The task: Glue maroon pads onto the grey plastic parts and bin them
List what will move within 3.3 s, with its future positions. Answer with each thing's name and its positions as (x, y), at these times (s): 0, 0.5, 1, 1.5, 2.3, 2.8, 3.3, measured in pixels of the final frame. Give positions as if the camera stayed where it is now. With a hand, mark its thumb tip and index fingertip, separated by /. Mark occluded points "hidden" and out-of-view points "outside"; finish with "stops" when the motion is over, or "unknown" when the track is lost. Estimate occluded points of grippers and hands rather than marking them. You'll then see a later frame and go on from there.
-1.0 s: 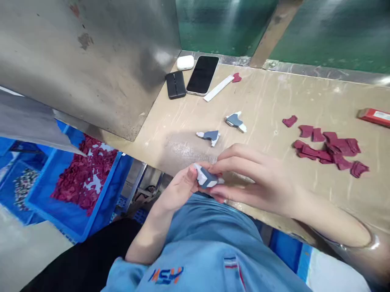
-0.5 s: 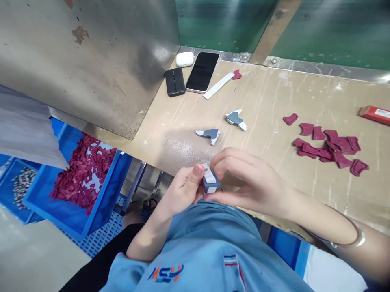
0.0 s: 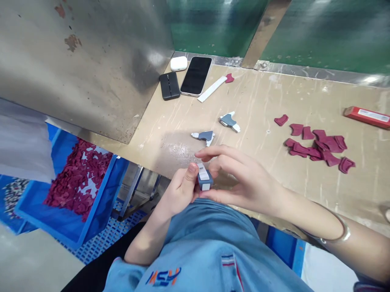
grey and white plastic part with maroon pad: (204, 177) (202, 175) (193, 171) (215, 173) (217, 171) (236, 148) hidden
grey and white plastic part: (229, 122) (229, 122) (229, 122) (238, 162) (247, 164) (304, 160) hidden
left hand: (200, 158)/(200, 193) (205, 182)/(205, 188) (212, 180)/(198, 182) (238, 187)/(218, 188) (243, 187)/(219, 187) (234, 155)/(208, 148) (306, 78)/(273, 86)
right hand: (195, 196)/(214, 185) (195, 190)/(212, 185) (228, 131)/(228, 123) (217, 140)/(229, 159) (216, 149)/(221, 159) (235, 122)/(233, 138) unknown

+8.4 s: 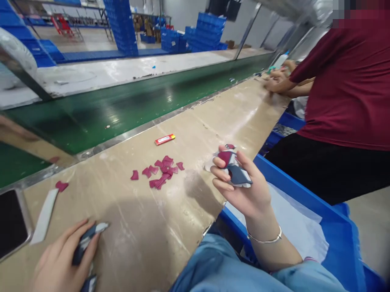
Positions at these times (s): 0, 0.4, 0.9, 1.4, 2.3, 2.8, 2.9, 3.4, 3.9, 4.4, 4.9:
grey and white plastic part with maroon pad: (228, 158) (181, 194) (177, 197) (176, 198) (147, 226) (167, 220) stops
grey and white plastic part: (239, 176) (193, 204) (188, 206) (186, 208) (157, 233) (175, 224) (175, 227) (175, 226) (174, 223) (173, 227) (174, 227)
grey and white plastic part: (89, 237) (87, 243) (63, 271) (82, 254) (114, 240) (159, 227) (159, 229) (159, 229) (158, 226) (157, 230) (159, 229)
grey and white plastic part: hidden hidden (89, 271) (89, 271) (89, 271) (89, 271) (89, 271) (98, 272) (111, 274) (128, 255) (123, 258)
left hand: (90, 240)/(93, 226) (98, 238)/(92, 236) (52, 257)/(67, 257) (83, 251)/(67, 264) (111, 234)/(108, 248) (154, 231)/(149, 257) (154, 233)/(147, 261) (126, 252)/(111, 239) (143, 277)/(113, 243) (147, 247)/(130, 233) (114, 248)/(125, 244)
right hand: (230, 149)/(221, 150) (181, 188)/(178, 188) (176, 191)/(174, 191) (175, 192)/(173, 193) (134, 262)/(137, 221) (151, 243)/(154, 225) (151, 249)/(153, 226) (151, 241)/(155, 227) (153, 238)/(155, 226) (151, 243)/(153, 230) (151, 242)/(154, 229)

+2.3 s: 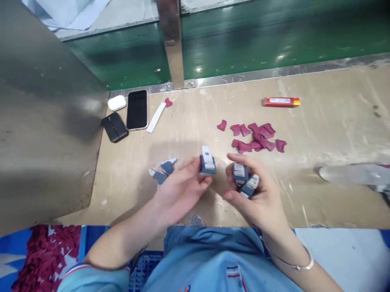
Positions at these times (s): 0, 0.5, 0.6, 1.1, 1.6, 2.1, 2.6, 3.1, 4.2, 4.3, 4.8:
grey and white plastic part with maroon pad: (240, 173) (260, 184) (262, 185) (256, 185) (249, 182) (248, 184) (249, 184) (249, 184) (254, 184) (253, 183) (251, 182)
grey and white plastic part: (250, 187) (270, 194) (271, 197) (265, 195) (257, 191) stops
grey and white plastic part: (207, 161) (248, 182) (250, 185) (242, 183) (236, 180) (235, 182) (235, 182) (235, 182) (240, 183) (240, 182) (238, 180)
grey and white plastic part: (168, 166) (168, 166) (168, 166) (180, 172) (201, 183) (208, 180) (208, 179) (207, 168) (228, 181) stops
left hand: (208, 155)/(200, 163) (258, 185)/(219, 195) (261, 186)/(217, 196) (195, 176)/(191, 159) (215, 205)/(207, 163) (220, 186)/(213, 166) (207, 167)/(205, 171) (207, 162)/(204, 167) (216, 186)/(225, 180) stops
right hand: (215, 189)/(228, 161) (233, 189)/(239, 177) (232, 193)/(241, 177) (229, 186)/(237, 179) (226, 185)/(232, 178) (224, 188)/(231, 180) (224, 186)/(229, 179) (226, 186)/(231, 178) (227, 189)/(235, 179) (227, 187)/(235, 178) (226, 186)/(234, 176)

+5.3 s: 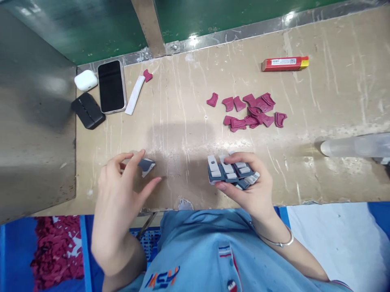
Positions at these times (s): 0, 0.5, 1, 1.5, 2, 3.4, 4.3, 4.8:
grey and white plastic part with maroon pad: (243, 169) (238, 170) (238, 167) (247, 160) (248, 163) (243, 164) (249, 162) (235, 158)
grey and white plastic part: (249, 181) (244, 181) (244, 178) (252, 172) (254, 175) (248, 176) (254, 187) (230, 185)
grey and white plastic part: (145, 165) (192, 166) (192, 169) (210, 161) (210, 161) (205, 162) (221, 173) (157, 161)
grey and white plastic part: (228, 170) (225, 170) (224, 167) (235, 160) (234, 162) (229, 163) (209, 145) (209, 145)
grey and white plastic part: (214, 170) (210, 168) (211, 165) (221, 159) (220, 160) (214, 160) (167, 165) (147, 168)
left hand: (155, 172)/(148, 152) (204, 177)/(190, 165) (217, 171)/(188, 172) (218, 171)/(202, 166) (217, 170)/(203, 166) (218, 175)/(198, 175) (219, 181)/(229, 163) (153, 163)/(156, 149)
right hand: (209, 178)/(220, 167) (206, 178)/(216, 165) (207, 173)/(217, 164) (214, 166)/(227, 155) (214, 167)/(227, 155) (212, 168)/(223, 159) (237, 173)/(234, 143) (214, 173)/(198, 145)

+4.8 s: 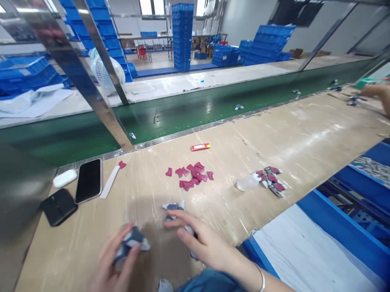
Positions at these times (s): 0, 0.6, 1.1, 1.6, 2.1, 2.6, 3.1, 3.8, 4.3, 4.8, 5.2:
grey and white plastic part with maroon pad: (172, 211) (143, 207) stops
grey and white plastic part: (191, 239) (218, 206) (206, 210) hidden hidden hidden hidden hidden (149, 200) stops
grey and white plastic part: (133, 239) (74, 252) stops
grey and white plastic part: (173, 208) (173, 208) (178, 212) (188, 211) (156, 214) (150, 211) (148, 204) (134, 203) stops
grey and white plastic part: (121, 253) (51, 266) stops
grey and white plastic part: (239, 107) (239, 107) (239, 107) (239, 107) (239, 107) (239, 107) (239, 107) (138, 223) (170, 236) (178, 230) (166, 227)
bunch of grey parts with maroon pads: (271, 179) (271, 179) (271, 179) (271, 179) (301, 213) (281, 239) hidden hidden (248, 242) stops
translucent glue bottle with needle tip: (247, 182) (247, 182) (247, 182) (247, 182) (247, 182) (247, 182) (247, 182) (247, 182) (247, 182) (247, 182) (260, 179)
left hand: (128, 244)/(132, 226) (131, 237)/(131, 213) (179, 225)/(186, 209) (187, 226)/(196, 213) (155, 217)/(165, 208) (150, 213)/(156, 204) (148, 206)/(153, 198) (161, 222)/(146, 197) (182, 244)/(176, 211) (187, 240)/(177, 205) (178, 236)/(168, 210)
right hand: (176, 232)/(165, 211) (215, 205)/(212, 185) (203, 210)/(198, 191) (285, 183)/(288, 172) (293, 197)/(293, 195) (289, 211)/(291, 210) (201, 130)/(206, 127) (143, 189)/(152, 215) (172, 216)/(162, 227) (198, 217)/(188, 202) (244, 190)/(233, 183)

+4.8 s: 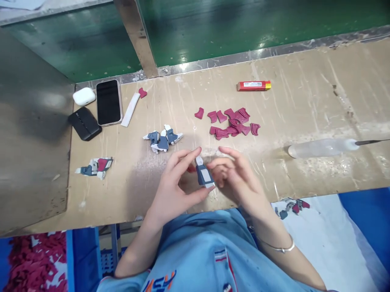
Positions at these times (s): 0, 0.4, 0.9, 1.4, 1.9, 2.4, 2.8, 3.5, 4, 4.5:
grey and white plastic part: (204, 174) (191, 168) (192, 173) (193, 169) (194, 170) (194, 170) (195, 170) (195, 171) (195, 170) (201, 161)
translucent glue bottle with needle tip: (321, 148) (326, 146) (315, 141) (296, 148) (271, 157) (235, 171) (238, 168) (238, 168) (236, 168) (333, 128)
left hand: (209, 185)/(207, 149) (199, 179)/(193, 152) (198, 185)/(190, 158) (199, 179)/(193, 155) (199, 179)/(196, 155) (197, 182)/(197, 155) (198, 181)/(197, 155) (199, 180)/(198, 156) (197, 181)/(197, 156) (189, 173)/(194, 150)
right hand: (234, 168)/(217, 150) (286, 154)/(272, 144) (297, 148)/(289, 144) unknown

